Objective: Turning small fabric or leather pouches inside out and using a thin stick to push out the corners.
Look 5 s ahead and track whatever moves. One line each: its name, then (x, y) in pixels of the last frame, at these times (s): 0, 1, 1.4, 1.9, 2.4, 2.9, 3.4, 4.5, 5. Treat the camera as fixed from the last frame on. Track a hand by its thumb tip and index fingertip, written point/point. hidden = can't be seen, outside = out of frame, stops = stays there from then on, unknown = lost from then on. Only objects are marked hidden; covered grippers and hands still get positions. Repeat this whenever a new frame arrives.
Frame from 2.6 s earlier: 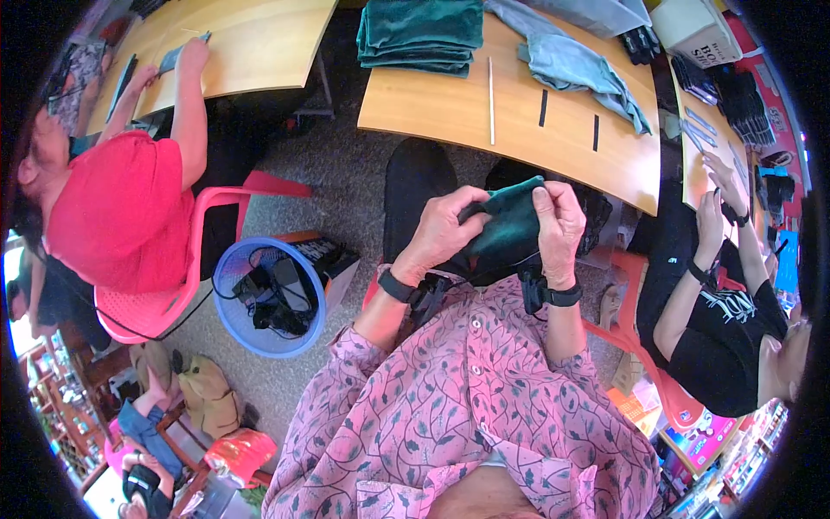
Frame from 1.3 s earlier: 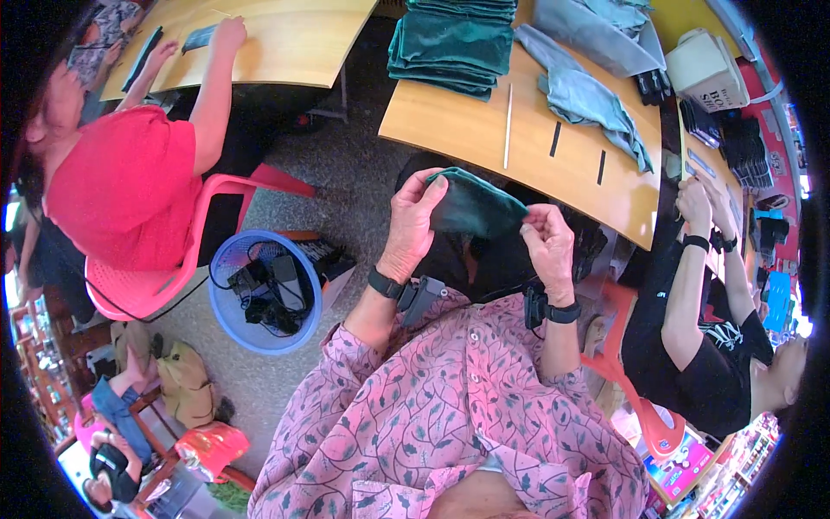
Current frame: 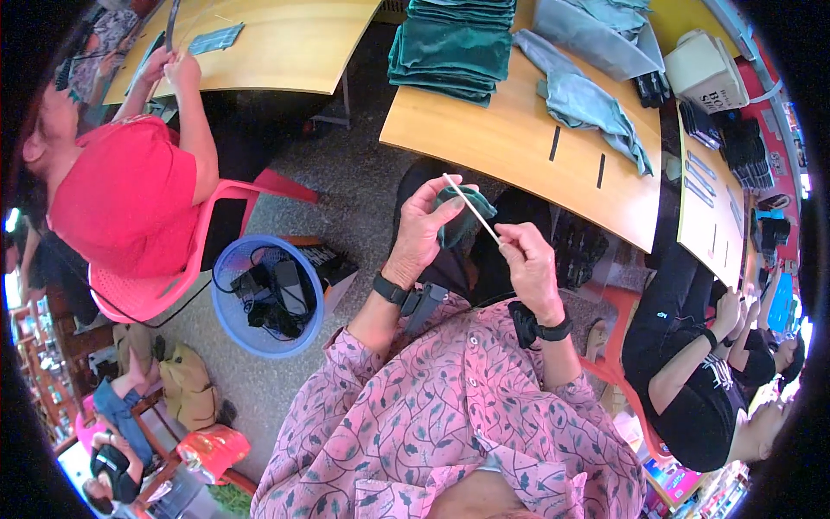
green velvet pouch: (463, 215) (448, 213) (447, 214) (453, 215) (467, 204) (467, 218) (469, 234) (478, 223) (464, 209)
thin wooden stick: (473, 210) (490, 217) (493, 220) (488, 228) (505, 228) (505, 219) (512, 210) (530, 203) (513, 207)
left hand: (461, 200)/(459, 179) (440, 185)/(442, 176) (443, 189)/(448, 179) (442, 189)/(448, 178) (470, 215)/(471, 188) (456, 206)/(460, 197) (468, 217)/(471, 204) (483, 222)/(485, 211) (476, 211)/(474, 196)
right hand: (506, 242)/(503, 228) (510, 240)/(508, 230) (517, 240)/(515, 229) (510, 245)/(509, 232) (522, 241)/(522, 231) (526, 237)/(526, 228) (497, 225)/(496, 211) (501, 220)/(510, 207) (493, 230)/(495, 220)

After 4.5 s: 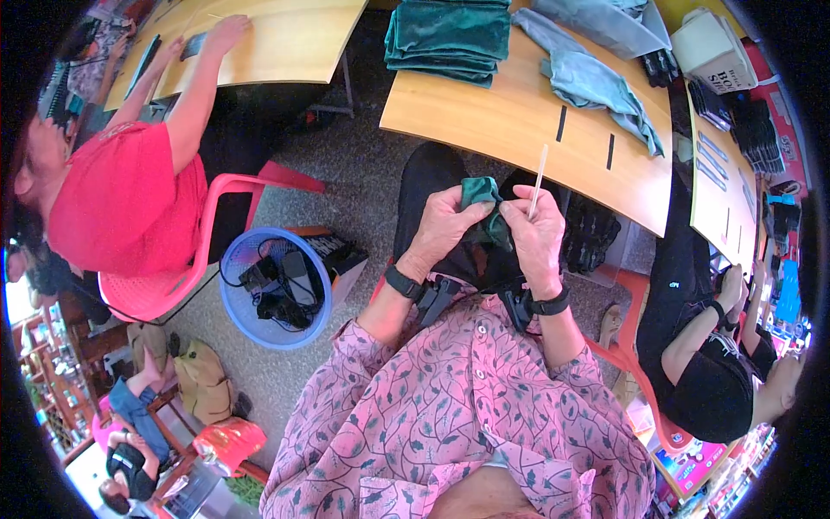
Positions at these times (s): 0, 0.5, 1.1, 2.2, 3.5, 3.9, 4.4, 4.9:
green velvet pouch: (484, 208) (469, 194) (472, 210) (464, 203) (480, 212) (480, 210) (481, 207) (475, 216)
thin wooden stick: (537, 186) (520, 190) (528, 190) (518, 202) (510, 224) stops
left hand: (489, 206)/(491, 195) (481, 195)/(479, 180) (442, 169)/(456, 172) (462, 187)/(458, 173) (490, 214)/(484, 184) (472, 197)/(477, 185) (473, 198)/(470, 164) (468, 193)/(469, 190)
right hand: (508, 204)/(517, 190) (499, 215)/(501, 204) (501, 214)/(498, 217) (526, 215)/(516, 205) (516, 231)/(516, 229) (512, 232)/(511, 234) (514, 229)/(510, 231) (511, 232)/(506, 239)

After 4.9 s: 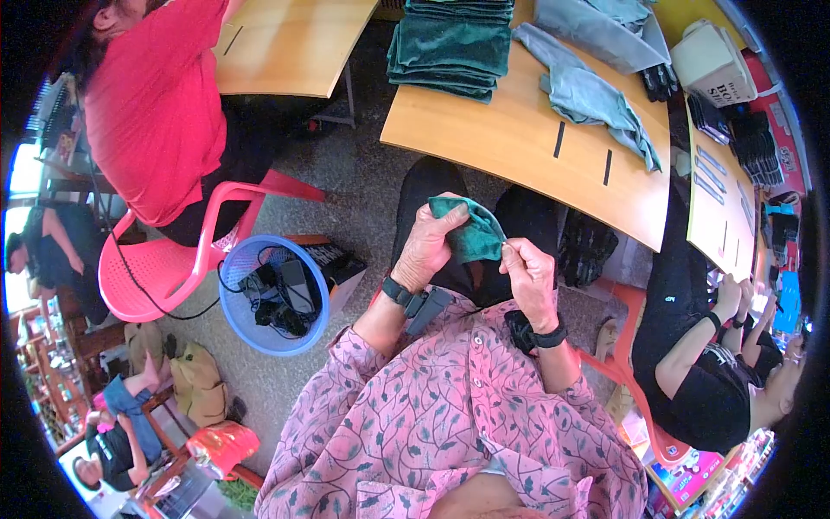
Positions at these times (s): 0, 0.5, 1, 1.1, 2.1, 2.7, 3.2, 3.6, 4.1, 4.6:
left hand: (465, 207)/(466, 204) (466, 206)/(468, 205) (474, 214)/(477, 198) (475, 215)/(479, 203) (480, 213)/(486, 199) (478, 210)/(484, 205) (481, 211)/(488, 204) (479, 211)/(488, 211) (487, 216)/(492, 218) (480, 213)/(483, 212)

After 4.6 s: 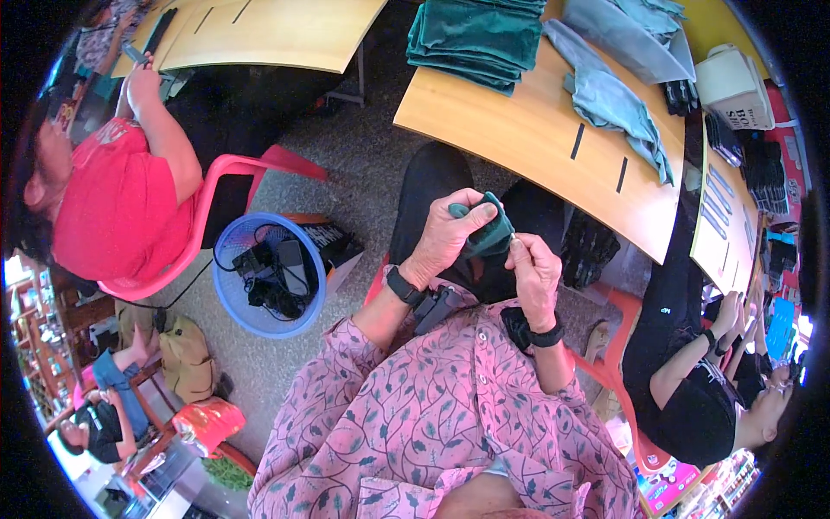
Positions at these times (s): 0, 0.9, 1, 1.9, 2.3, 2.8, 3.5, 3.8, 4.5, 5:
green velvet pouch: (488, 227) (497, 214) (496, 214) (507, 219) (493, 214) (491, 225) (501, 218) (500, 222) (498, 223) (480, 218)
left hand: (491, 208)/(494, 207) (496, 216)/(498, 189) (492, 212)/(496, 189) (496, 216)/(504, 218) (478, 193)/(492, 201) (488, 200)/(493, 213) (483, 207)/(494, 177) (485, 210)/(498, 183) (492, 208)/(498, 204) (457, 181)/(466, 181)
right hand: (515, 241)/(509, 242) (518, 239)/(514, 240) (519, 238)/(516, 239) (514, 243)/(512, 250) (533, 238)/(526, 240) (509, 259)/(510, 259) (530, 247)/(524, 260) (524, 246)/(517, 255) (514, 246)/(510, 249) (513, 253)/(505, 255)

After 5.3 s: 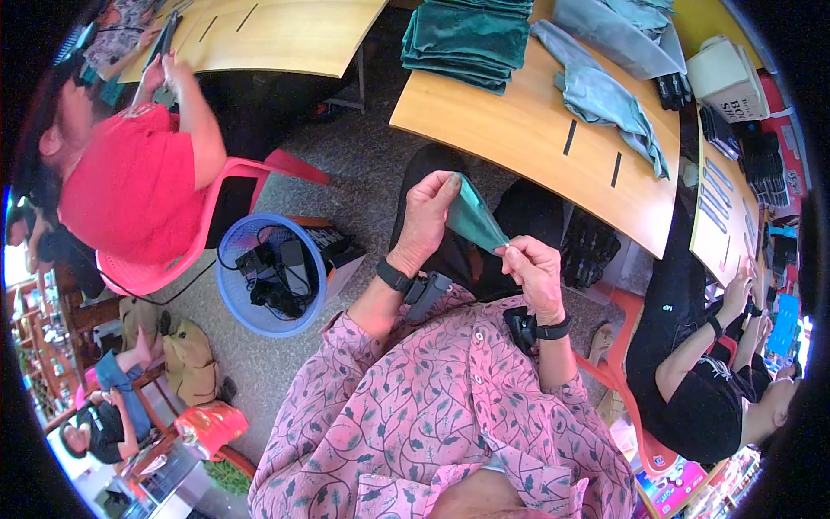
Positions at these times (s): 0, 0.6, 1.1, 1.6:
green velvet pouch: (473, 215) (479, 216) (485, 210) (457, 184)
left hand: (456, 180)/(464, 179) (471, 193)/(471, 185) (465, 184)/(472, 196) (432, 171)/(441, 166)
right hand: (510, 248)/(501, 252) (510, 242)/(501, 246) (499, 244)/(498, 240) (538, 230)/(536, 223)

